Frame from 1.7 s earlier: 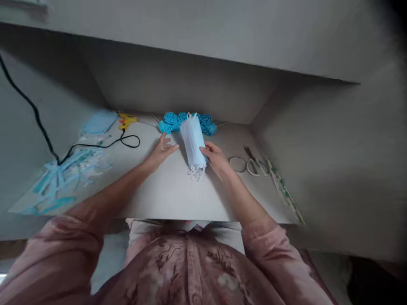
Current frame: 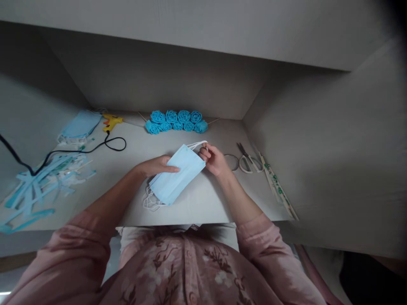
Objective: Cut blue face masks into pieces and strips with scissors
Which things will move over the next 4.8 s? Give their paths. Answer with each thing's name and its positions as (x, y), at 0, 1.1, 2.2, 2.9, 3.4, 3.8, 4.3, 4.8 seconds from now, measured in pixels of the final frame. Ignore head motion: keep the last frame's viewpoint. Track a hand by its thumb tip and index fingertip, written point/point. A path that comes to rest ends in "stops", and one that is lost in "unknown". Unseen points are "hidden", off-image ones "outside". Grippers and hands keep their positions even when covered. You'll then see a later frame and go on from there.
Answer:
stack of blue face masks: (177, 175) (179, 167) (202, 172) (179, 170) (180, 169) (178, 167) (177, 166) (179, 162)
white-handled scissors: (247, 160) (247, 160) hidden (245, 160) (251, 152) (204, 177) (174, 187) (172, 181)
left hand: (179, 171)/(180, 171) (193, 130)/(192, 138) (175, 169)/(173, 172) (161, 163)/(159, 168) (158, 163)/(159, 169) (158, 162)/(162, 167) (157, 164)/(164, 169) (159, 167)/(165, 171)
right hand: (205, 143)/(204, 147) (208, 141)/(202, 136) (204, 166)/(206, 164) (246, 155)/(245, 154) (250, 154)/(258, 148) (210, 181)/(198, 170) (180, 184)/(172, 191) (177, 182)/(170, 185)

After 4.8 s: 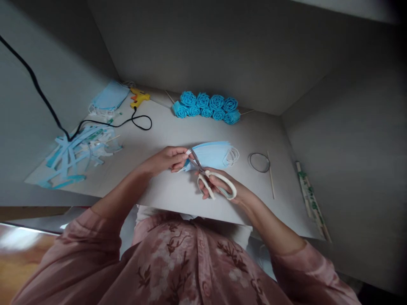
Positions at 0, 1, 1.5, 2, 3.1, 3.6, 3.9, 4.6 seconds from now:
stack of blue face masks: (211, 154) (202, 143) (203, 142) (205, 143) (211, 146) (204, 153) (201, 162) (201, 157)
white-handled scissors: (205, 175) (198, 164) (201, 160) (204, 160) (205, 164) (228, 142) (214, 146) (209, 148)
left hand: (189, 156)/(192, 161) (186, 151)/(186, 162) (186, 151)/(186, 160) (185, 144)/(186, 138) (190, 154)/(187, 162) (192, 148)/(183, 155) (194, 155)/(187, 160) (184, 161)/(189, 146)
right hand: (209, 177)/(197, 177) (195, 170)/(187, 164) (201, 157)/(191, 161) (208, 156)/(194, 161) (204, 154)/(193, 164) (222, 148)/(215, 138) (206, 155)/(205, 143) (209, 153)/(207, 143)

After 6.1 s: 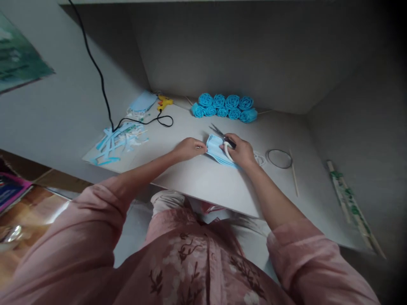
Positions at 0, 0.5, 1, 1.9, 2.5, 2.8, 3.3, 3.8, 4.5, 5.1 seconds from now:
stack of blue face masks: (219, 151) (225, 151) (235, 156) (229, 155) (229, 155) (230, 155) (233, 154) (226, 148) (226, 139) (218, 147)
white-handled scissors: (226, 141) (256, 166) (235, 183) (249, 185) (250, 181) (250, 177) (249, 174) (243, 170) (272, 159) (270, 183)
bunch of cut white ear loops: hidden hidden hidden hidden hidden hidden hidden hidden (209, 155) (199, 151)
left hand: (206, 150)/(206, 152) (208, 145)/(209, 148) (217, 149)/(220, 149) (233, 158)/(241, 138) (237, 156)/(225, 166) (234, 156)/(226, 164) (232, 155)/(225, 163) (226, 153)/(220, 162) (215, 143)/(209, 151) (211, 138)/(206, 120)
right hand: (222, 145)/(224, 136) (264, 161)/(241, 157) (232, 183)/(221, 179) (254, 185)/(229, 176) (243, 183)/(232, 171) (245, 175)/(232, 167) (251, 171)/(230, 166) (245, 165)/(225, 166) (255, 165)/(262, 143) (233, 166)/(229, 156)

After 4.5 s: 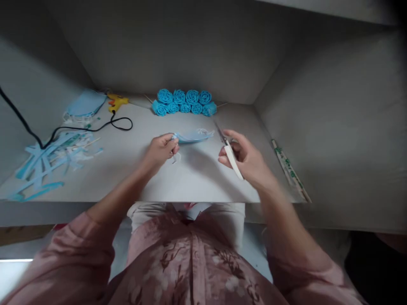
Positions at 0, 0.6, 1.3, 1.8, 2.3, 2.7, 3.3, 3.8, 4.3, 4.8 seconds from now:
stack of blue face masks: (190, 136) (185, 145) (184, 142) (176, 151) (177, 148) (178, 143) (179, 147) stops
white-handled scissors: (229, 151) (230, 175) stops
bunch of cut white ear loops: (176, 155) (165, 154) (163, 157) (164, 153) (169, 151) (170, 149) (175, 147) (177, 150) (225, 143) (209, 165)
left hand: (180, 142)/(175, 151) (173, 139)/(166, 119) (142, 113)/(162, 108) (152, 116)/(155, 103) (160, 119)/(162, 109) (160, 117)/(162, 108) (172, 118)/(172, 103) (173, 113)/(171, 101) (170, 135)/(172, 131) (165, 173)/(162, 177)
right hand: (218, 158)/(221, 136) (201, 162)/(196, 153) (169, 159)/(169, 145) (171, 146)/(176, 144) (177, 145)/(179, 146) (181, 142)/(181, 140) (178, 139)/(182, 139) (184, 129)/(188, 135) (222, 133)/(229, 136) (209, 159)/(213, 159)

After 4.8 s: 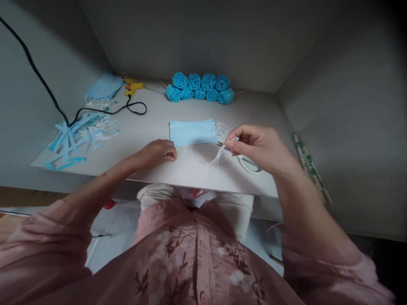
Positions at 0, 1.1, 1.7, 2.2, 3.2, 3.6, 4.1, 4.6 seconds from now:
stack of blue face masks: (193, 132) (193, 132) (193, 132) (193, 132) (196, 132) (194, 130) (192, 131) (175, 124)
white-handled scissors: (245, 161) (245, 161) (245, 161) (242, 153) (245, 159) stops
bunch of cut white ear loops: (223, 150) (190, 139) (162, 109) (161, 114) (155, 119) stops
left hand: (176, 157)/(173, 162) (196, 132)/(197, 145) (158, 108)/(162, 112) (163, 120)/(161, 114) (189, 142)/(192, 142) (187, 144)/(191, 144) (189, 145)/(192, 143) (200, 113)/(207, 129)
right hand: (224, 143)/(227, 145) (196, 128)/(203, 130) (230, 138)/(226, 136) (245, 158)/(240, 149) (214, 126)/(217, 123) (216, 128)/(216, 128) (220, 118)/(219, 116) (201, 129)/(198, 128)

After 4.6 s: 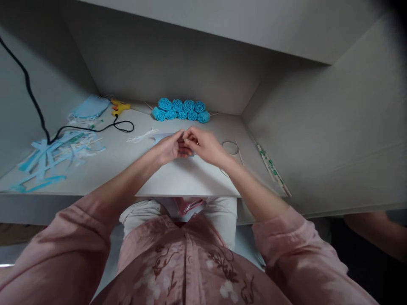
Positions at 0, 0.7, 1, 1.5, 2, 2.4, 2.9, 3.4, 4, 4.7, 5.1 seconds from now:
stack of blue face masks: (167, 138) (182, 139) (197, 154) (200, 143) (198, 128) (193, 147) (194, 146) (197, 146) (200, 148) (209, 154) (210, 154)
white-handled scissors: (225, 170) (225, 170) (225, 170) (225, 170) (225, 170) (223, 163) (238, 164) (208, 166) (206, 168) (212, 168) (210, 164)
left hand: (186, 130)/(192, 143) (185, 148)/(180, 155) (191, 160)/(182, 167) (182, 138)/(178, 149) (179, 148)/(179, 151) (175, 156)/(176, 158) (175, 151)/(175, 155) (179, 151)/(181, 152) (186, 152)/(188, 152) (193, 152)/(193, 158) (194, 154)/(187, 163)
right hand: (187, 142)/(184, 141) (208, 139)/(202, 133) (183, 153)/(169, 132) (190, 143)/(192, 142) (189, 147)/(190, 147) (228, 166)/(226, 161) (236, 171)/(228, 159) (208, 171)/(197, 172) (204, 176)/(195, 174) (213, 175)/(197, 173) (208, 168)/(195, 167)

